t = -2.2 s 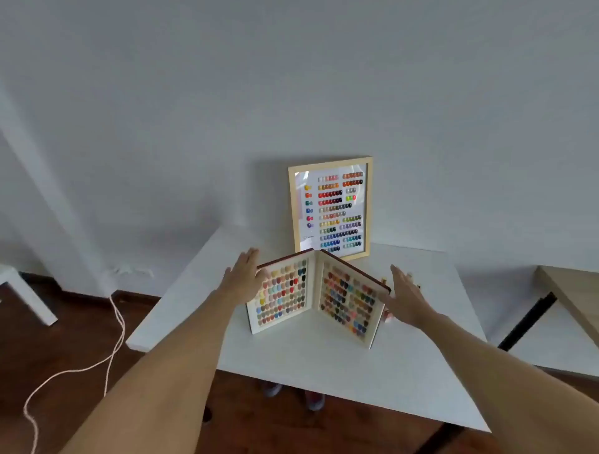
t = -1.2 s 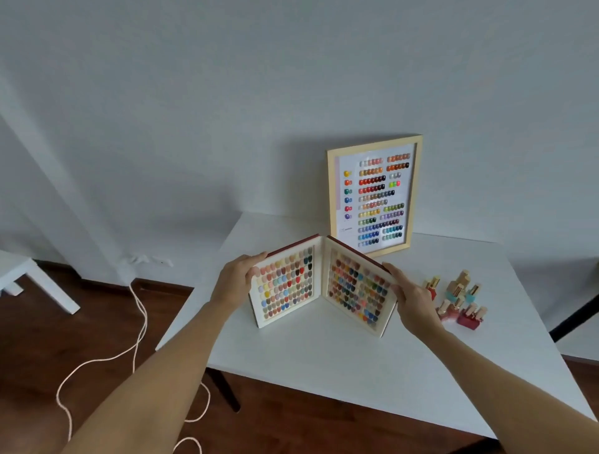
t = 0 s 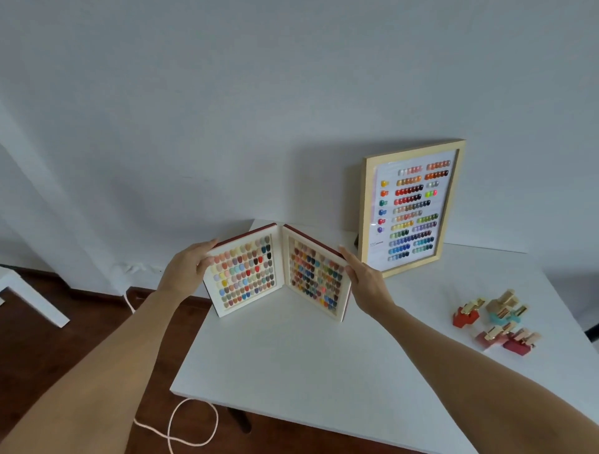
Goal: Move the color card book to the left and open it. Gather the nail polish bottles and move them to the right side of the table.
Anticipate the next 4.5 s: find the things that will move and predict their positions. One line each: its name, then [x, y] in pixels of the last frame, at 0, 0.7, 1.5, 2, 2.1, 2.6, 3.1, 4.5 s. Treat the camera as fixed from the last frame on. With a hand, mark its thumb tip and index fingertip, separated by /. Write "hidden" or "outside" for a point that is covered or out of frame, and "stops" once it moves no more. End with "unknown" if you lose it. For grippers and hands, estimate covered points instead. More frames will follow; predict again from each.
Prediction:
color card book: [282, 269] [269, 267] stops
pair of dark red nail polish bottles: [519, 344] [519, 344] [519, 344] [515, 339] [514, 338] [517, 338] [514, 340] [570, 362]
beige nail polish bottle: [503, 301] [503, 301] [503, 301] [503, 301] [503, 301] [506, 298] [503, 296] [569, 314]
beige nail polish bottle: [497, 308] [497, 308] [497, 308] [497, 308] [497, 308] [505, 309] [503, 306] [567, 323]
pair of teal nail polish bottles: [505, 317] [505, 317] [505, 317] [508, 317] [509, 316] [514, 317] [513, 317] [576, 336]
pair of bright red nail polish bottles: [466, 315] [466, 315] [466, 315] [482, 314] [484, 313] [487, 312] [483, 311] [542, 332]
pair of brownish pink nail polish bottles: [492, 337] [492, 337] [492, 337] [496, 332] [496, 331] [496, 327] [494, 326] [553, 346]
left hand: [211, 260]/[215, 239] [376, 230]/[375, 208] [509, 318]/[471, 289] [519, 323]/[480, 294] [519, 320]/[481, 293] [519, 339]/[484, 292] [502, 345]/[490, 290] [557, 363]/[553, 312]
right hand: [343, 268]/[339, 246] [445, 281]/[446, 258] [538, 324]/[545, 310] [530, 323]/[536, 309] [530, 321]/[534, 309] [529, 328]/[534, 312] [514, 340]/[531, 314] [568, 361]/[591, 336]

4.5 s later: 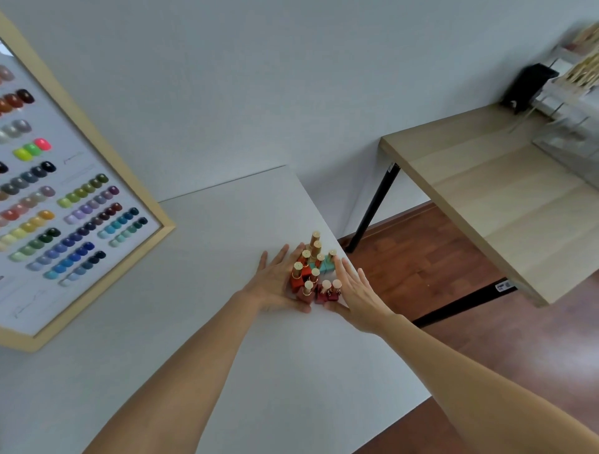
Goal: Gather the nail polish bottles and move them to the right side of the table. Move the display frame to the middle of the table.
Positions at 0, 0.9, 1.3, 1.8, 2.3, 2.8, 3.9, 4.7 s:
wooden display frame: [51, 206] [51, 206] [51, 206] [40, 199] [48, 199] [67, 183] [72, 168] [52, 167]
beige nail polish bottle: [316, 251] [317, 263] hidden hidden hidden hidden hidden hidden
pair of teal nail polish bottles: [326, 263] [329, 276] [329, 276] hidden hidden hidden hidden hidden
left hand: [312, 311]/[303, 243] [227, 285]/[180, 226] outside outside outside outside outside outside
right hand: [322, 300]/[337, 256] [349, 241]/[335, 190] [208, 213]/[201, 160] [78, 160]/[108, 132] [83, 134]/[89, 125] [114, 126]/[114, 122] [128, 118]/[130, 114] [127, 120]/[149, 109]

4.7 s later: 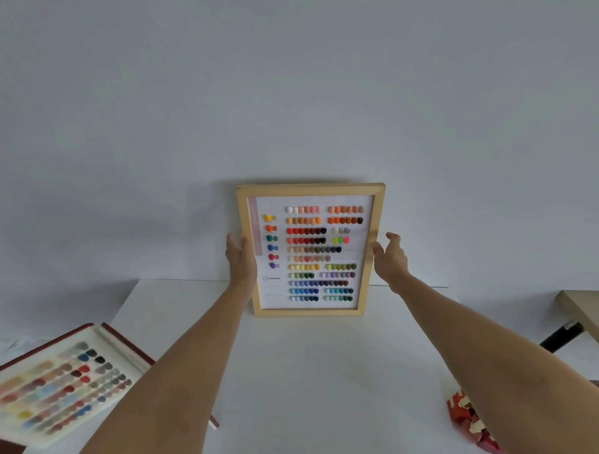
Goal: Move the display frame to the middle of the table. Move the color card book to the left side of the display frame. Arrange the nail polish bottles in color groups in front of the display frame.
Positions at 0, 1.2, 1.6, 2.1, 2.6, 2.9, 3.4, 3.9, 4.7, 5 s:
color card book: [80, 379] [80, 379] [121, 374] [132, 363] [159, 313] [175, 288] [193, 269] [195, 268] [189, 274] [189, 274]
left hand: [246, 234]/[233, 230] outside outside outside [39, 344]/[38, 347] [66, 304]/[69, 303] [93, 275]/[95, 274] [93, 279]/[92, 275] [178, 303]/[165, 284] [317, 346]/[305, 319]
right hand: [378, 242]/[387, 236] [222, 406]/[216, 365] [186, 424]/[200, 393] [193, 400]/[204, 384] [203, 344]/[210, 332] [214, 310]/[222, 302] [225, 287]/[231, 285] [227, 288]/[231, 287] [316, 349]/[330, 340] [428, 399]/[439, 389]

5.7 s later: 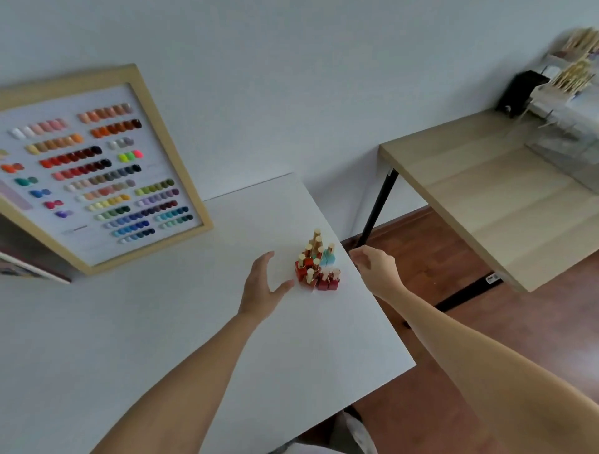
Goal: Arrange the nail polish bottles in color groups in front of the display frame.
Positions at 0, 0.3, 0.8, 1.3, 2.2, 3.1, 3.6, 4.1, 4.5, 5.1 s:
pair of dark red nail polish bottles: [328, 282] [328, 282] [326, 284] [318, 298] [258, 227] [244, 191] stops
beige nail polish bottle: [316, 240] [316, 240] [316, 240] [316, 240] [316, 240] [316, 240] [316, 240] [317, 226] [318, 215] [271, 177]
beige nail polish bottle: [316, 249] [316, 249] [316, 249] [316, 249] [316, 249] [316, 249] [316, 249] [316, 242] [315, 236] [263, 183]
left hand: [293, 280]/[273, 253] [306, 297]/[285, 272] [328, 302]/[315, 293] [327, 308]/[312, 294] [262, 241]/[254, 222] [247, 207]/[241, 190] [270, 230]/[269, 219] [321, 245]/[324, 236] [320, 238]/[320, 234] [258, 177]/[259, 172]
right hand: [362, 260]/[351, 255] [354, 284]/[342, 268] [342, 285]/[326, 272] [330, 300]/[318, 292] [275, 230]/[267, 215] [251, 198]/[249, 198] [309, 218]/[297, 216] [321, 238]/[311, 235] [323, 214]/[316, 214] [277, 170]/[269, 170]

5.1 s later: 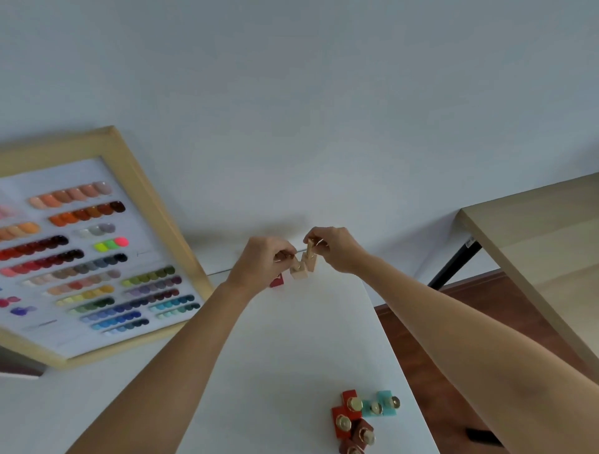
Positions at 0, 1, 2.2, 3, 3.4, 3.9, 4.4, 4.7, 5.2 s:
beige nail polish bottle: [310, 256] [286, 257] stops
pair of teal nail polish bottles: [380, 405] [380, 405] [384, 407] [354, 344] [349, 341] [354, 321] [327, 283] [310, 267] [304, 264]
pair of bright red nail polish bottles: [346, 414] [346, 414] [346, 414] [346, 414] [346, 414] [341, 405] [266, 309] [253, 282] [258, 273]
left hand: [291, 261]/[294, 255] [275, 286]/[272, 266] [384, 416]/[382, 397] [354, 348]/[356, 333] [312, 416]/[339, 379] [329, 416]/[350, 392] [278, 323]/[264, 304] [254, 297]/[248, 278] [256, 287]/[256, 270]
right hand: [320, 247]/[308, 246] [297, 280]/[296, 278] [388, 428]/[381, 393] [367, 339]/[346, 329] [342, 360]/[351, 330] [354, 337]/[353, 311] [329, 299]/[326, 275] [314, 282]/[310, 258] [306, 277]/[303, 253]

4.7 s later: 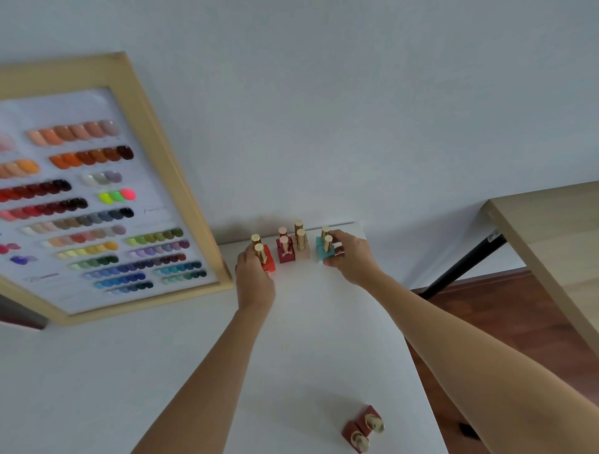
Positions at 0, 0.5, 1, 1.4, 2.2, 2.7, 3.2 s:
pair of brownish pink nail polish bottles: [363, 429] [363, 429] [363, 429] [367, 437] [372, 405] [349, 268] [336, 238]
left hand: [263, 271]/[258, 250] [266, 261]/[267, 244] [292, 359]/[298, 316] outside/[364, 444] [291, 397]/[289, 364] [292, 371]/[276, 348] [289, 366]/[278, 349]
right hand: [326, 262]/[324, 236] [318, 255]/[317, 231] [373, 325]/[359, 308] [383, 431]/[368, 411] [367, 430]/[367, 395] [344, 286]/[347, 264] [331, 255]/[332, 238]

